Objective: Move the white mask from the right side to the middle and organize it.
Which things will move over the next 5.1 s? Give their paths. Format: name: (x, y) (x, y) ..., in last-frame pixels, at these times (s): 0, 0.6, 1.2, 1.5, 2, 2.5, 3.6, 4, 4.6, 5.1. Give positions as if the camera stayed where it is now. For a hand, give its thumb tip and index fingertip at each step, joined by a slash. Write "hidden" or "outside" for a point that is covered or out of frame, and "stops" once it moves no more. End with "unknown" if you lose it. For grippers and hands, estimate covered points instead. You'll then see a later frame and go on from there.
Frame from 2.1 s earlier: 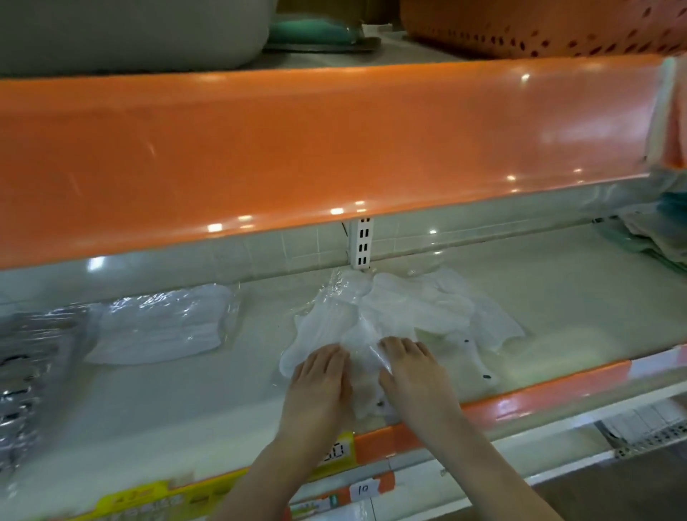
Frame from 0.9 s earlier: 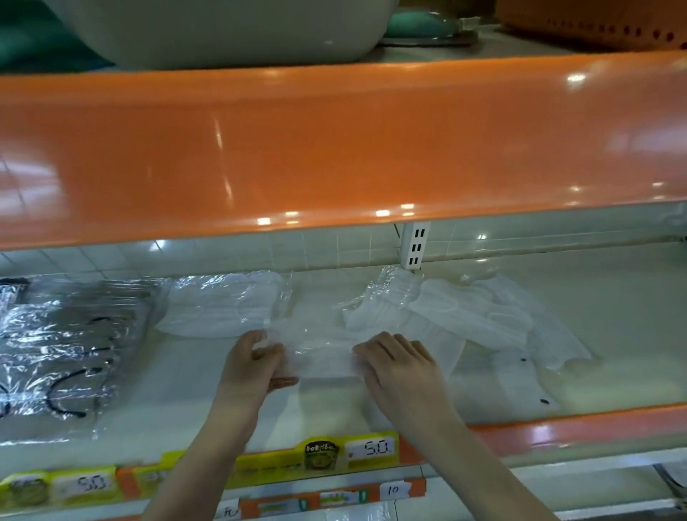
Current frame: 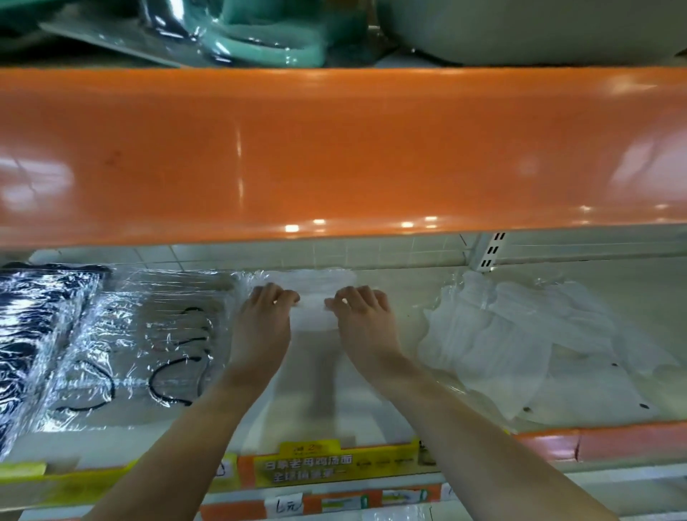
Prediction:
white mask in clear wrapper: (507, 367) (507, 367) (507, 367) (507, 367) (504, 359) (519, 358) (396, 359) (367, 322) (311, 326) (303, 322)
left hand: (271, 328)/(289, 311) (296, 353)/(287, 363) (406, 353)/(408, 342) (472, 387)/(470, 384) (480, 384)/(473, 374) (518, 318)/(542, 318) (355, 346)/(351, 332) (352, 344)/(354, 339) (292, 346)/(301, 343) (279, 335)/(284, 331)
right hand: (347, 322)/(333, 314) (316, 341)/(316, 316) (431, 359)/(421, 353) (467, 409)/(483, 360) (480, 413)/(494, 375) (509, 387)/(518, 329) (461, 373)/(439, 366) (410, 320)/(389, 314) (339, 340)/(332, 317) (331, 342)/(331, 334)

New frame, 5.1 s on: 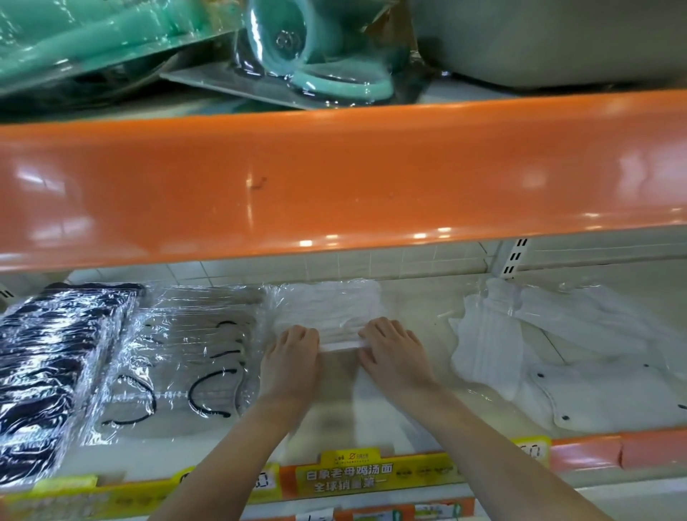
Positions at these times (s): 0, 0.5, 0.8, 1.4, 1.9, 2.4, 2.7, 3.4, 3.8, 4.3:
white mask in clear wrapper: (488, 342) (488, 342) (488, 342) (493, 333) (495, 337) (536, 321) (498, 332) (386, 358) (362, 334) (338, 339)
left hand: (311, 346)/(314, 342) (345, 343)/(331, 359) (410, 335)/(408, 335) (476, 379)/(463, 369) (471, 373)/(470, 352) (459, 320)/(440, 297) (441, 333)/(442, 336) (353, 351)/(352, 344) (363, 333)/(342, 313) (304, 372)/(322, 351)
right hand: (362, 352)/(362, 344) (364, 346)/(360, 330) (423, 344)/(414, 326) (488, 412)/(484, 370) (489, 392)/(496, 382) (578, 316)/(558, 310) (581, 312)/(541, 313) (435, 392)/(424, 371) (405, 331)/(391, 319) (369, 342)/(362, 336)

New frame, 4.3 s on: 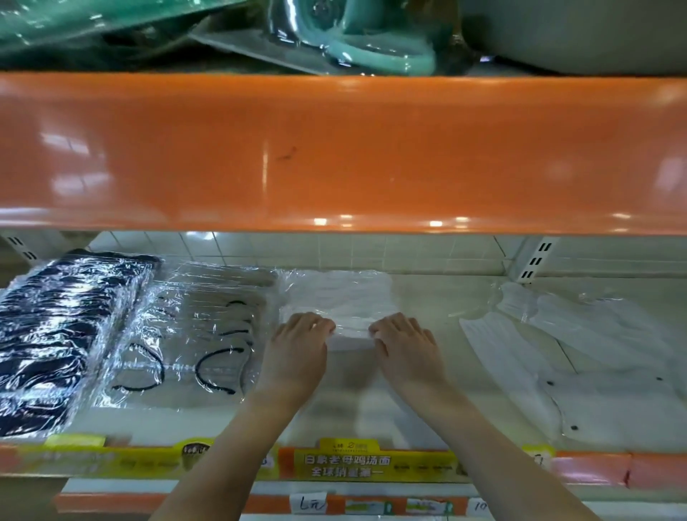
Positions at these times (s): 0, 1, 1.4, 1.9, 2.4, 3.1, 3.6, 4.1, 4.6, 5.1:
white mask in clear wrapper: (507, 363) (507, 363) (507, 363) (507, 363) (521, 357) (517, 375) (411, 320) (353, 327) (343, 330) (350, 337)
left hand: (310, 358)/(329, 339) (309, 342)/(316, 326) (355, 339)/(357, 317) (494, 391)/(487, 374) (507, 402)/(503, 392) (473, 357)/(467, 358) (356, 332)/(371, 322) (307, 349)/(328, 335) (330, 347)/(336, 314) (404, 345)/(409, 329)
right hand: (377, 334)/(370, 328) (352, 338)/(352, 319) (383, 332)/(377, 318) (507, 390)/(508, 363) (512, 424)/(537, 401) (532, 396)/(529, 378) (456, 336)/(443, 327) (390, 354)/(372, 336) (363, 356)/(357, 330) (426, 334)/(412, 319)

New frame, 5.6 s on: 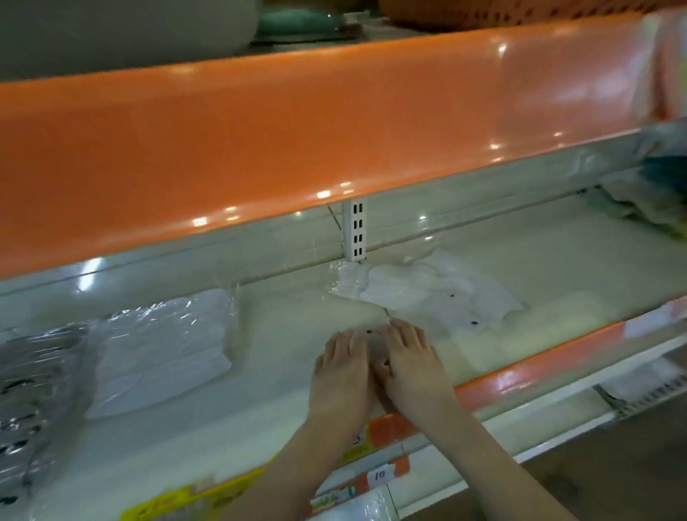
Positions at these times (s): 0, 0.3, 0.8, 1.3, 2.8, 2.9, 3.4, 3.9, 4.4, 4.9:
gray mask with black ear loops: (424, 320) (427, 330) (425, 328) (380, 310) (118, 429) (97, 451) (25, 393) (19, 465) (10, 480) outside
left hand: (365, 363)/(360, 333) (378, 374)/(376, 363) (382, 368)/(383, 357) (350, 321)/(359, 308) (116, 377)/(121, 387) (98, 402)/(108, 409) outside outside outside (39, 458)/(53, 465)
right hand: (377, 360)/(380, 321) (390, 368)/(395, 335) (391, 375)/(394, 356) (391, 314)/(392, 319) (102, 484)/(108, 416) (129, 475)/(91, 439) (16, 415)/outside (19, 517)/outside outside (82, 477)/(92, 458)

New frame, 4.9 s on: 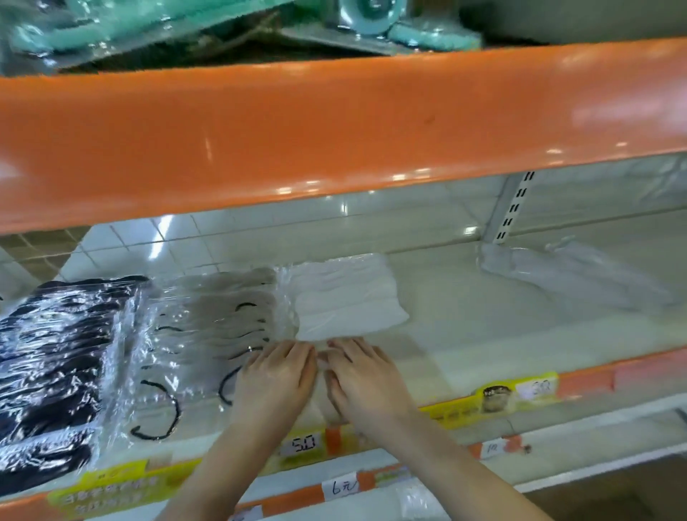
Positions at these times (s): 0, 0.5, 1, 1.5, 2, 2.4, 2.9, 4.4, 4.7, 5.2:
white mask in clear wrapper: (564, 277) (564, 277) (564, 277) (549, 284) (552, 271) (463, 272) (368, 310) (371, 324) stops
white mask in clear wrapper: hidden hidden hidden hidden hidden (556, 271) (556, 271) (556, 271) (554, 274) (553, 285)
left hand: (306, 355)/(305, 366) (478, 324)/(469, 327) (567, 287)/(563, 267) (589, 303)/(570, 282) (546, 288)/(551, 276) (446, 282)/(453, 277) (337, 321)/(350, 306) (529, 285)/(529, 262) (543, 292)/(531, 277) (531, 306)/(524, 299)
right hand: (330, 378)/(324, 368) (508, 325)/(490, 319) (587, 299)/(596, 268) (592, 325)/(605, 307) (608, 278)/(601, 270) (519, 263)/(503, 264) (411, 306)/(391, 306) (554, 294)/(548, 274) (573, 300)/(567, 279) (590, 283)/(586, 287)

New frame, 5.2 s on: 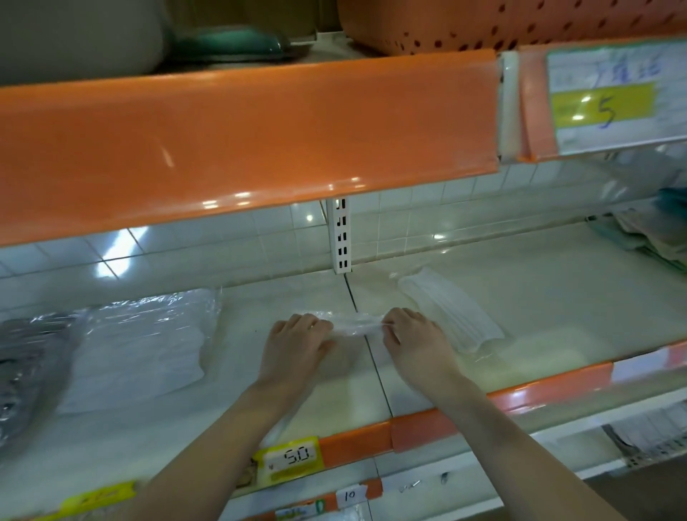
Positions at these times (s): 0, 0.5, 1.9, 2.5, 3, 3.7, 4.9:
white mask in clear wrapper: (354, 324) (281, 332) (143, 381) (127, 392) stops
white mask in clear wrapper: (451, 308) (451, 308) (451, 308) (451, 308) (451, 308) (411, 313) (277, 355)
left hand: (332, 348)/(327, 341) (249, 333)/(247, 334) (131, 413)/(122, 400) (220, 372)/(224, 371) (397, 326)/(396, 304) (385, 329)/(393, 307) (260, 385)/(241, 359)
right hand: (386, 322)/(387, 326) (306, 314)/(301, 311) (150, 413)/(163, 394) (245, 368)/(251, 354) (411, 343)/(418, 319) (421, 332)/(420, 331) (274, 387)/(279, 355)

